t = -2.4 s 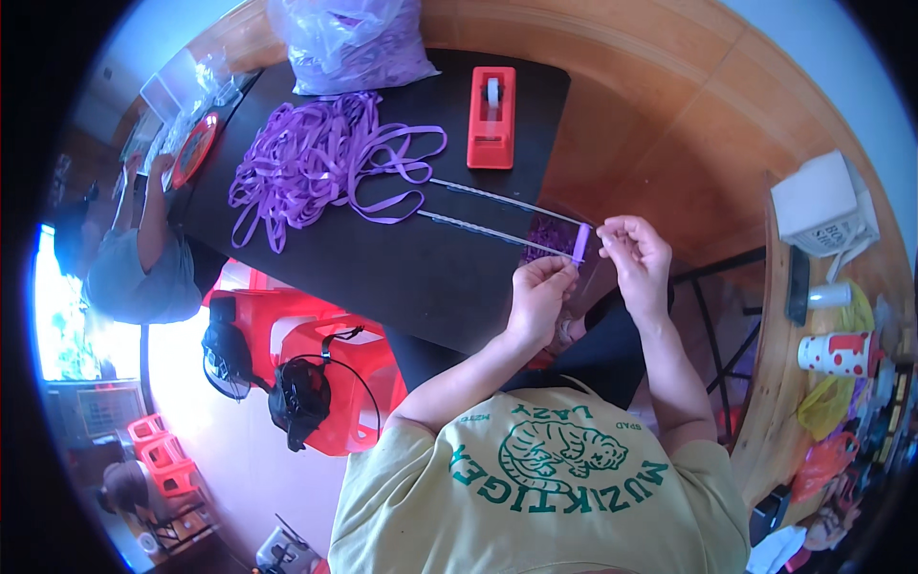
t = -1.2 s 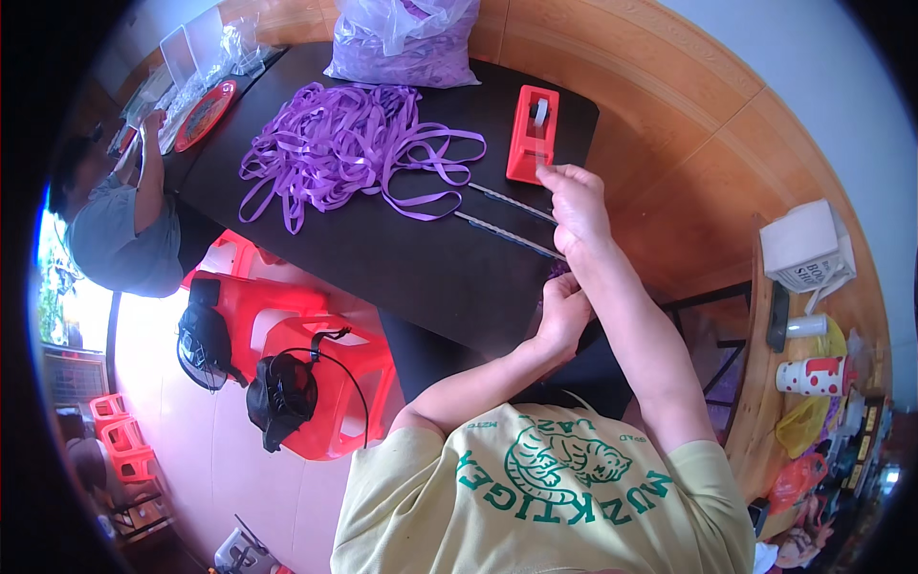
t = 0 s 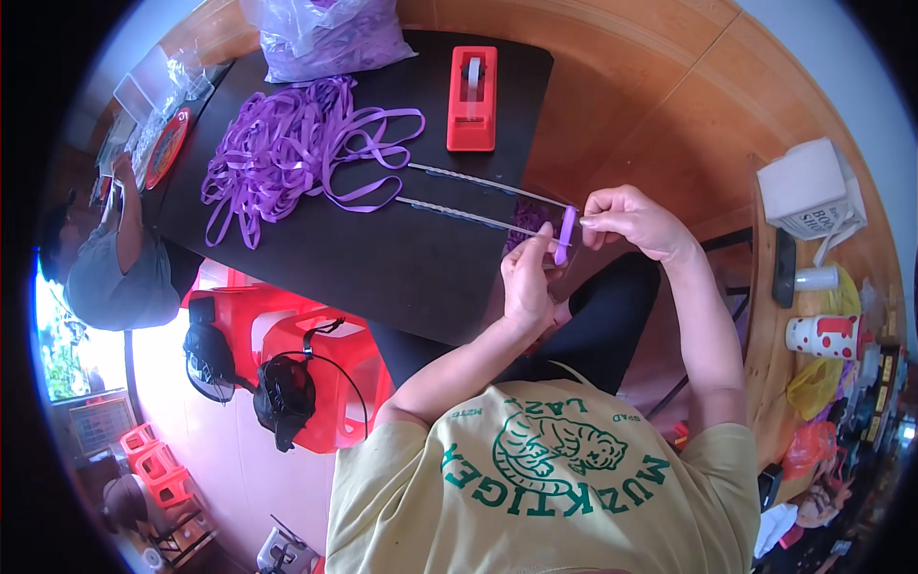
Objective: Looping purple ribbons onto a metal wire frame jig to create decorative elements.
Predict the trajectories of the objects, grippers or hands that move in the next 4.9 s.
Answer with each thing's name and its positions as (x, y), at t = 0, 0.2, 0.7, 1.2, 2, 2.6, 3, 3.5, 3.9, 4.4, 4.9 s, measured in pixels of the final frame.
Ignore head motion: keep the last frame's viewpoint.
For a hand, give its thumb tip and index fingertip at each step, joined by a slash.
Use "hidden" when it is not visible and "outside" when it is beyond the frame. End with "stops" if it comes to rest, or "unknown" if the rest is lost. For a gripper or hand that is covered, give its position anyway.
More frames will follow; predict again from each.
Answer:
left hand: (544, 231)/(555, 248) (540, 226)/(553, 246) (542, 225)/(553, 239) (550, 221)/(557, 237) (550, 225)/(554, 237) (556, 240)/(560, 239) (561, 239)/(564, 233) (567, 239)/(569, 231) (566, 239)/(568, 232) stops
right hand: (587, 218)/(591, 228) (582, 226)/(587, 234) (575, 224)/(580, 234) (575, 224)/(579, 233) (561, 236)/(559, 229) (555, 224)/(552, 219) (544, 202)/(535, 204) (563, 214)/(552, 218) (559, 222)/(565, 221) (573, 227)/(575, 227) (574, 234)/(573, 228)

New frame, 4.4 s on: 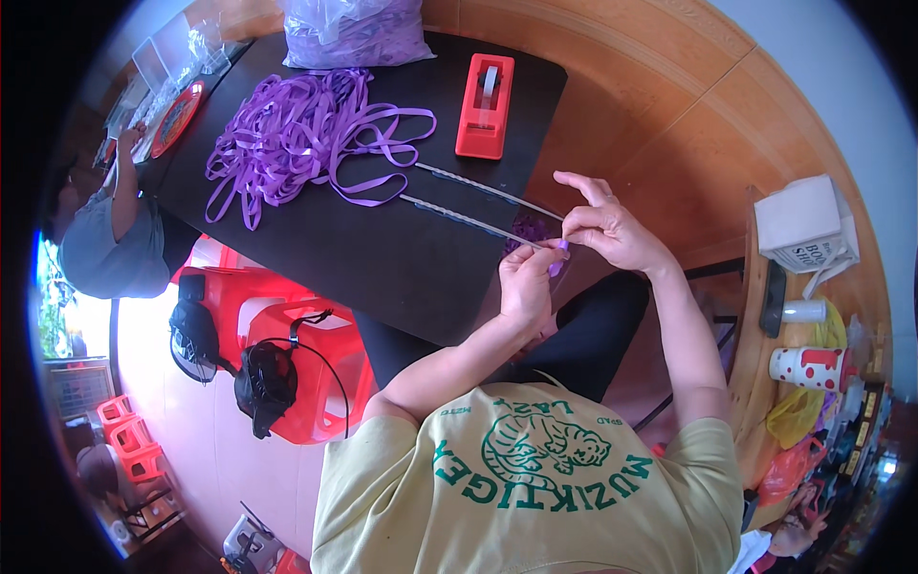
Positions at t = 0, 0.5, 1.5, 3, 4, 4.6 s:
purple ribbon: (559, 251) (563, 245) (565, 248) (609, 244) hidden hidden
purple ribbon: (403, 129) (403, 129) (403, 129) (399, 123) (611, 301) (581, 267)
left hand: (558, 250)/(560, 249) (556, 250)/(559, 247) (567, 307)/(567, 316) (377, 140)/(376, 131) (598, 311)/(601, 303) (576, 262)/(589, 261)
right hand: (570, 240)/(573, 240) (570, 247)/(569, 242) (567, 237)/(576, 216) (612, 236)/(617, 233) (625, 291)/(621, 278) (601, 235)/(595, 231)

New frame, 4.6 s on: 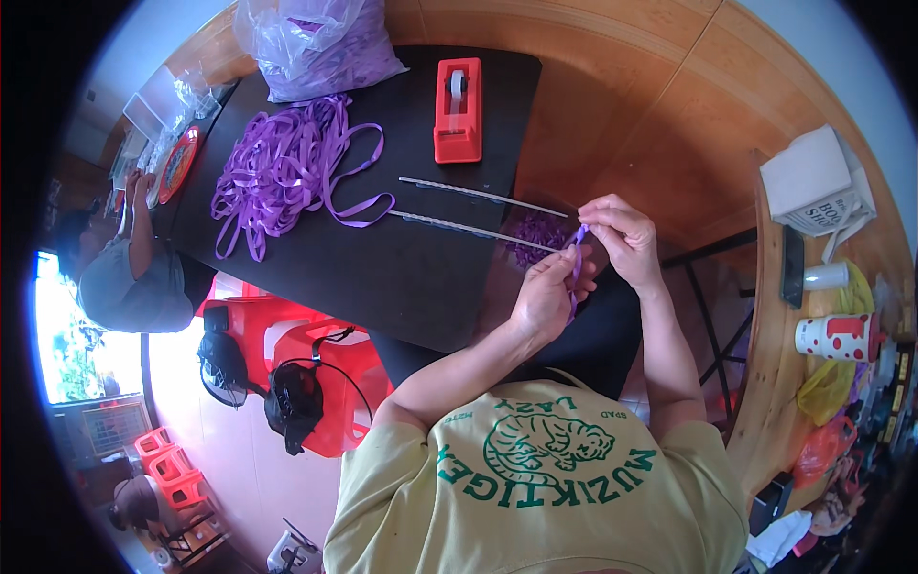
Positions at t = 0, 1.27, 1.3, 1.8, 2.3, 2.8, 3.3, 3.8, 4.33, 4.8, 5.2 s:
purple ribbon: (578, 258) (549, 233) (549, 234) (549, 247) (551, 250) (551, 248) (558, 189) (548, 218) (549, 196) (553, 216) (551, 218)
left hand: (572, 254)/(586, 251) (546, 253)/(540, 234) (547, 252)/(542, 235) (550, 257)/(553, 256) (550, 269)/(550, 272) (548, 291)/(548, 290) (557, 208)/(558, 199) (548, 291)/(551, 270) (547, 228)/(555, 218) (560, 205)/(556, 206) (562, 200)/(563, 197)
right hand: (593, 222)/(585, 220) (552, 244)/(551, 245) (550, 248)/(549, 248) (551, 269)/(548, 269) (560, 276)/(557, 262) (548, 279)/(545, 265) (557, 233)/(557, 229) (546, 222)/(559, 214) (548, 203)/(556, 187) (556, 178)/(568, 161) (555, 175)/(567, 159)

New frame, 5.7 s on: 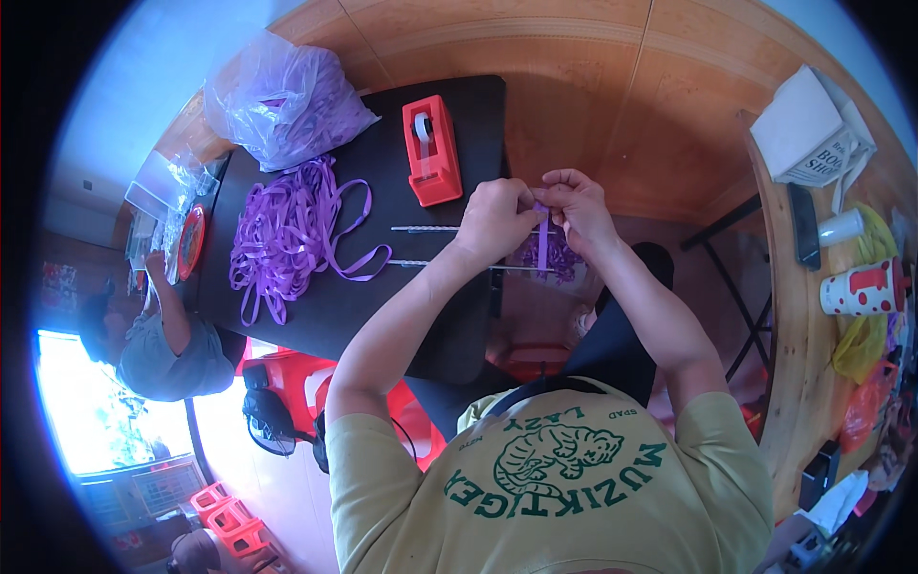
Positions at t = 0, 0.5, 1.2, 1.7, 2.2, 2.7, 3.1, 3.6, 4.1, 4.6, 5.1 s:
purple ribbon: (542, 237) (543, 250) (540, 250) (539, 250) (540, 258) (540, 283) (539, 293) (538, 282) (542, 217) (547, 222) (547, 248)
left hand: (533, 215)/(529, 207) (515, 232)/(544, 226) (518, 233)/(541, 227) (520, 231)/(539, 227) (521, 234)/(536, 229) (526, 236)/(537, 229) (522, 243)/(541, 227) (534, 269)/(544, 258) (546, 191)/(544, 197) (550, 190)/(549, 193) (554, 337)/(562, 323)
right hand: (541, 190)/(548, 179) (548, 223)/(546, 211) (533, 248)/(537, 232) (541, 259)/(541, 251) (539, 287)/(534, 288) (537, 308)/(531, 312) (536, 311)/(527, 316) (549, 264)/(529, 272) (577, 217)/(562, 207) (550, 222)/(541, 212) (546, 249)/(550, 248)

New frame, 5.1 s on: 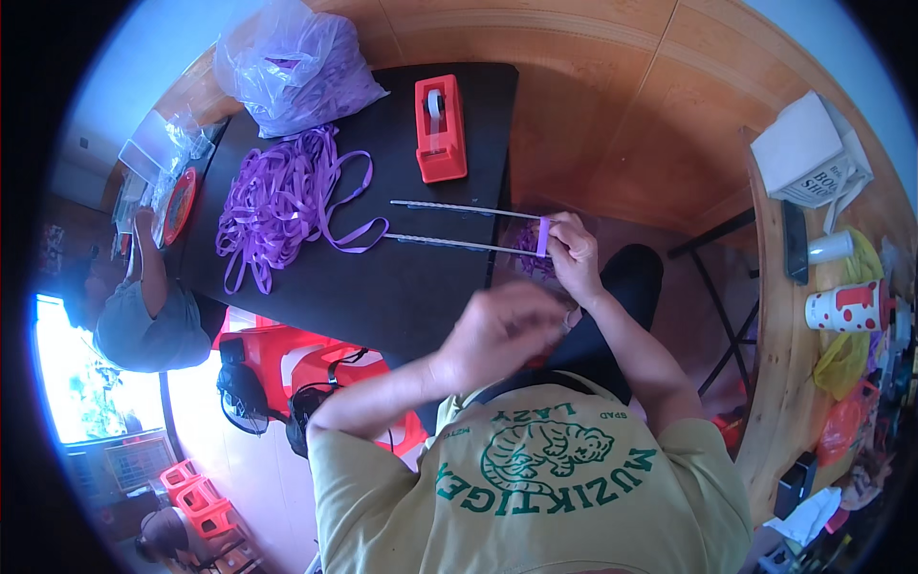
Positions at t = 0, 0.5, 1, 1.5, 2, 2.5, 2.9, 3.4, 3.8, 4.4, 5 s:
purple ribbon: (544, 237) (543, 236) (542, 238) (542, 244) (543, 246) (541, 254) (542, 258) (544, 263) (542, 243) (542, 245) (542, 254)
left hand: (549, 320)/(558, 307) (530, 258)/(522, 237) (527, 256)/(531, 237) (513, 254)/(527, 245) (525, 254)/(530, 249) (528, 253)/(534, 251) (523, 259)/(539, 243) (531, 260)/(537, 249) (527, 252)/(532, 244) stops
right hand: (542, 238)/(546, 237) (539, 264)/(528, 264) (542, 267)/(528, 274) (584, 251)/(571, 250) (452, 133)/(457, 146) (435, 120)/(435, 128) (442, 168)/(443, 176) (468, 172)/(476, 175) (555, 210)/(561, 219) (547, 237)/(557, 246) (535, 232)/(557, 242)

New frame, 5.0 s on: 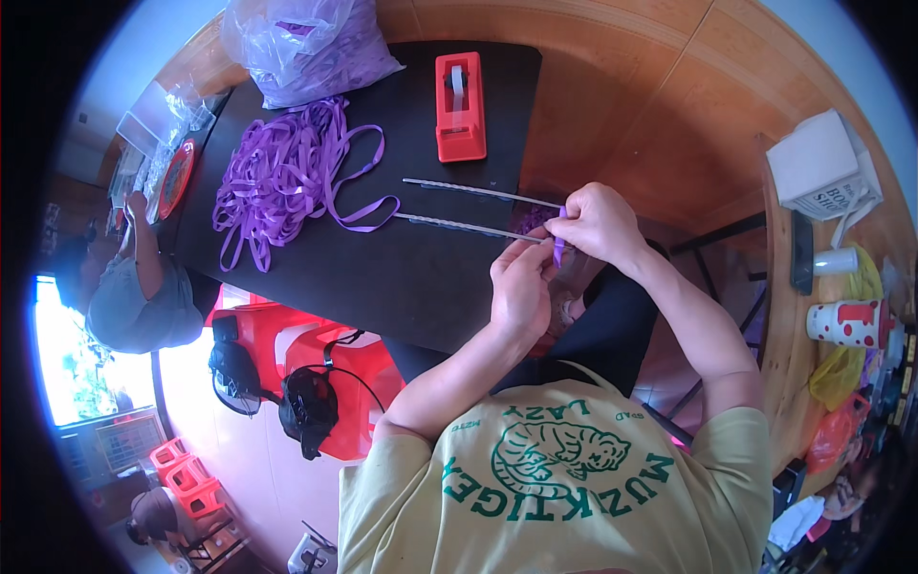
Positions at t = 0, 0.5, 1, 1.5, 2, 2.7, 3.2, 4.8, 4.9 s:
right hand: (554, 220)/(575, 233) (552, 219)/(577, 231) (552, 200)/(582, 231) (578, 198)/(561, 228) (578, 208)/(553, 225) (611, 201)/(550, 224) (605, 215)/(600, 208) (571, 190)/(565, 190) (572, 191)/(567, 189)

